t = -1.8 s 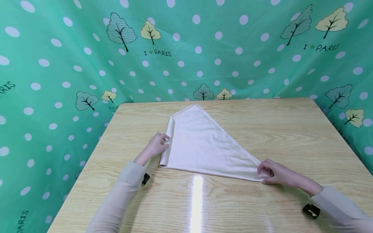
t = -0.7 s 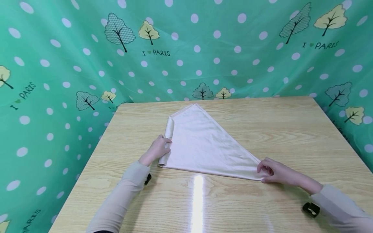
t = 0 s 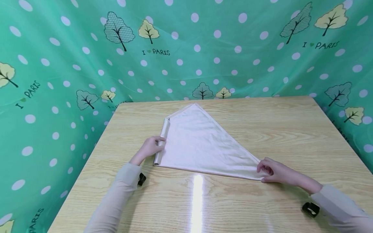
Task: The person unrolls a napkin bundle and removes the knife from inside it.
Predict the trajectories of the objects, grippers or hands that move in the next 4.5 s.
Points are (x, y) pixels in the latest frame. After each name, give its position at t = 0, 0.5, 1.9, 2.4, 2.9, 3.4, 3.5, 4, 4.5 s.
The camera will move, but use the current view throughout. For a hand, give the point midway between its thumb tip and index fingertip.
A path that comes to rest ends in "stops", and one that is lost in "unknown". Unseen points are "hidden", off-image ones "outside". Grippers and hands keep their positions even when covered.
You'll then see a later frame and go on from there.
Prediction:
black table knife: hidden (165, 122) (166, 121) (165, 121) (164, 122) (158, 124) stops
left hand: (161, 144) (154, 145) (159, 149) (158, 149) (155, 148) (147, 147) (147, 147) (147, 146) (149, 148)

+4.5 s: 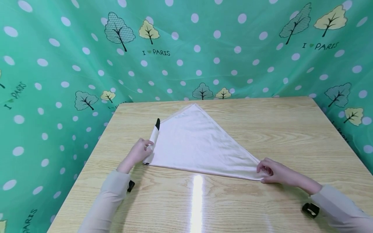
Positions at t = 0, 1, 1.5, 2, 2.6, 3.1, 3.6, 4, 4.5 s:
black table knife: (158, 125) (158, 125) (157, 126) (153, 128) (152, 129) stops
left hand: (149, 148) (150, 150) (148, 149) (141, 147) (139, 146) (142, 147) (143, 150) (142, 149) (140, 149)

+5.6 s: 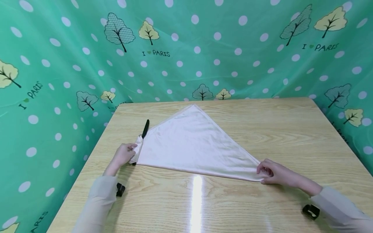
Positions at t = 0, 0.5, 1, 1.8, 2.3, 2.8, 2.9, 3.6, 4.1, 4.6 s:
black table knife: (145, 131) (145, 131) (145, 131) (143, 131) (140, 133) (139, 133) (139, 133) (134, 134) (132, 137) (132, 137)
left hand: (131, 150) (135, 151) (138, 153) (132, 149) (126, 149) (127, 149) (127, 149) (122, 149) (117, 151) (116, 150)

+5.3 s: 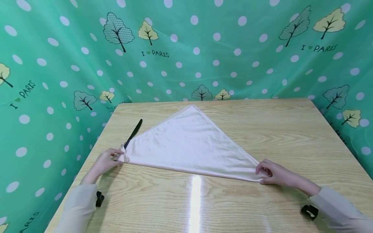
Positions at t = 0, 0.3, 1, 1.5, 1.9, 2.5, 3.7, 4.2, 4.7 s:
left hand: (118, 159) (118, 159) (111, 152) (102, 151) (100, 153) (95, 142) (119, 147) (119, 150) (120, 151)

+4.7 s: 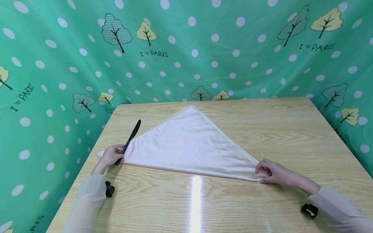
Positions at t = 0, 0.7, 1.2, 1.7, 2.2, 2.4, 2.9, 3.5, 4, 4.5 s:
black table knife: (128, 141) (132, 142) (144, 137) (163, 130) (187, 124) (196, 123) (215, 123) (231, 124) (238, 125) (238, 126)
left hand: (120, 152) (124, 153) (137, 148) (158, 141) (184, 135) (193, 134) (213, 133) (231, 133) (238, 133) (239, 133)

